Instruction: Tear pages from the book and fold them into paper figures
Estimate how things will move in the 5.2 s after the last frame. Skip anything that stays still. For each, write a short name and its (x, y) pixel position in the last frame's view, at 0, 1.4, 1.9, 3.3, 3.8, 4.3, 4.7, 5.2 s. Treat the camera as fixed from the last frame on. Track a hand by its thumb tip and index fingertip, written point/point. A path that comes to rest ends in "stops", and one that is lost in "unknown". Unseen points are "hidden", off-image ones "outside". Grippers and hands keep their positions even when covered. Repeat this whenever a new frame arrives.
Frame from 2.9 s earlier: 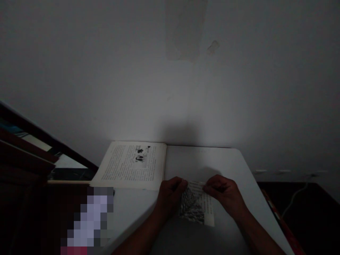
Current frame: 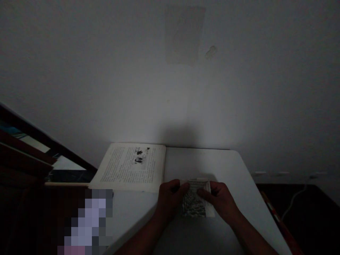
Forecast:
folded printed book page: (196, 199) (197, 199) (197, 201) (196, 183) (199, 180) (198, 182) (194, 177) (192, 177)
left hand: (187, 184)/(179, 196) (188, 184)/(177, 195) (188, 185)/(179, 196) (185, 179)/(185, 189) (189, 184)/(185, 195) (189, 187)/(189, 198) (186, 182)/(185, 193) (184, 180)/(180, 192)
right hand: (199, 192)/(193, 187) (203, 186)/(206, 192) (207, 184)/(205, 189) (194, 194)/(193, 191) (202, 187)/(198, 185) (202, 189)/(198, 194) (201, 191)/(200, 199) (202, 192)/(207, 204)

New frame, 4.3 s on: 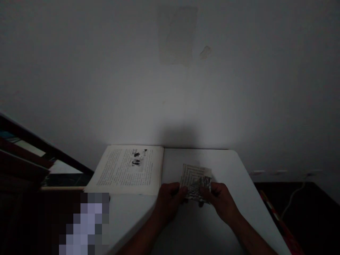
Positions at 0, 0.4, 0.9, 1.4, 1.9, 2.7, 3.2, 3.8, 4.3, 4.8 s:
folded printed book page: (196, 183) (192, 179) (189, 178) (191, 179) (193, 176) (196, 189) (198, 195) (197, 197) stops
left hand: (187, 189)/(187, 201) (183, 184)/(183, 195) (181, 182)/(178, 194) (183, 184)/(182, 196) (186, 184)/(189, 195) (185, 186)/(181, 196) (194, 195)/(195, 188) (192, 192)/(189, 199) (186, 185)/(182, 197) (185, 182)/(185, 194)
right hand: (200, 191)/(196, 196) (199, 192)/(199, 201) (200, 194)/(206, 206) (200, 192)/(203, 205) (202, 187)/(204, 197) (200, 193)/(195, 189) (195, 197)/(192, 189) (195, 197)/(191, 192) stops

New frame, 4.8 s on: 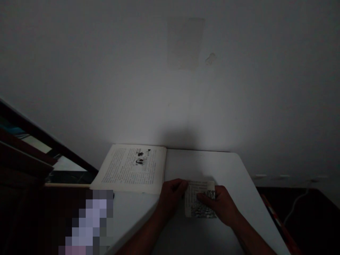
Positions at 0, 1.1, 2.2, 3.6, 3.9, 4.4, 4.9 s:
folded printed book page: (200, 199) (206, 190) (204, 194) (202, 200) (200, 198) (195, 188) (192, 187)
left hand: (189, 182)/(188, 193) (197, 197)/(194, 207) (198, 199)/(196, 209) (189, 187)/(183, 197) (187, 183)/(184, 197) (193, 192)/(194, 189) (195, 189)/(196, 190)
right hand: (199, 197)/(193, 192) (205, 189)/(200, 184) (202, 194)/(196, 188) (200, 198)/(194, 192) (200, 199)/(194, 194) (201, 196)/(200, 200) (200, 197)/(199, 197)

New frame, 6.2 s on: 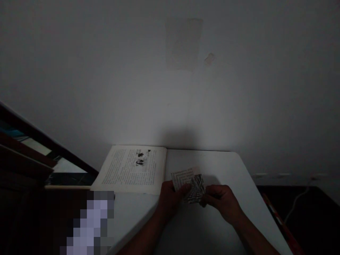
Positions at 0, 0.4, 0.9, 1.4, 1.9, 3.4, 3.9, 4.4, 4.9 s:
folded printed book page: (189, 185) (188, 184) (189, 182) (192, 182) (195, 184) (196, 180) (197, 180) (196, 186) (193, 192)
left hand: (190, 185)/(191, 186) (189, 184)/(190, 184) (191, 186)/(191, 180) (179, 183)/(177, 170) (182, 188)/(183, 182) (183, 185)/(181, 191) (183, 184)/(181, 193) (189, 191)/(186, 177) (188, 184)/(184, 196)
right hand: (201, 198)/(203, 204) (201, 196)/(203, 203) (204, 188)/(201, 194) (208, 187)/(208, 182) (207, 191)/(208, 184) (211, 183)/(215, 188) (213, 181)/(218, 188) (211, 185)/(218, 190) (201, 193)/(201, 180)

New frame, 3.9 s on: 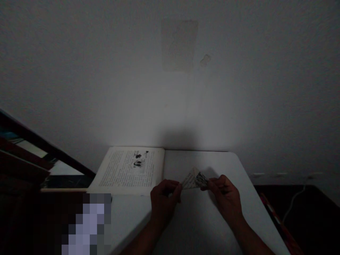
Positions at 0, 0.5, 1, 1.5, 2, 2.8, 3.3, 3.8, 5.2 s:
folded printed book page: (194, 181) (194, 187) (190, 194) (193, 192) (193, 194) (190, 187) (184, 182) (193, 192) (196, 199)
left hand: (181, 185)/(179, 195) (187, 192)/(184, 178) (185, 185)/(182, 198) (187, 183)/(186, 195) (189, 187)/(187, 198) (185, 182)/(183, 190) (180, 179)/(180, 186) (190, 186)/(188, 195) (192, 190)/(190, 199)
right hand: (210, 182)/(216, 189) (208, 186)/(215, 191) (199, 194)/(199, 181) (197, 192)/(198, 201) (198, 195)/(196, 199) (193, 198)/(196, 211) (191, 206)/(193, 215) (197, 192)/(197, 202) (203, 185)/(202, 194)

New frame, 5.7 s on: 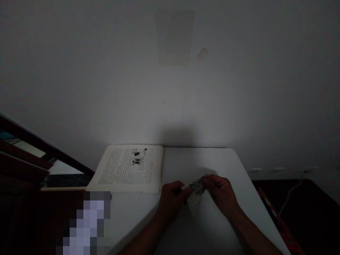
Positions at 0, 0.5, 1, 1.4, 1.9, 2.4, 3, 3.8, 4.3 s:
left hand: (192, 188)/(188, 197) (192, 190)/(188, 198) (192, 189)/(188, 198) (192, 190)/(187, 200) (186, 184)/(187, 183) (182, 186)/(183, 189) (184, 189)/(188, 188) (191, 210)/(189, 186) (190, 210)/(191, 185)
right hand: (203, 181)/(201, 184) (204, 180)/(203, 183) (207, 180)/(204, 181) (207, 179)/(206, 185) (205, 177)/(202, 180) (195, 188)/(191, 183) (196, 194)/(189, 184) (198, 204)/(191, 186) (198, 191)/(194, 190)

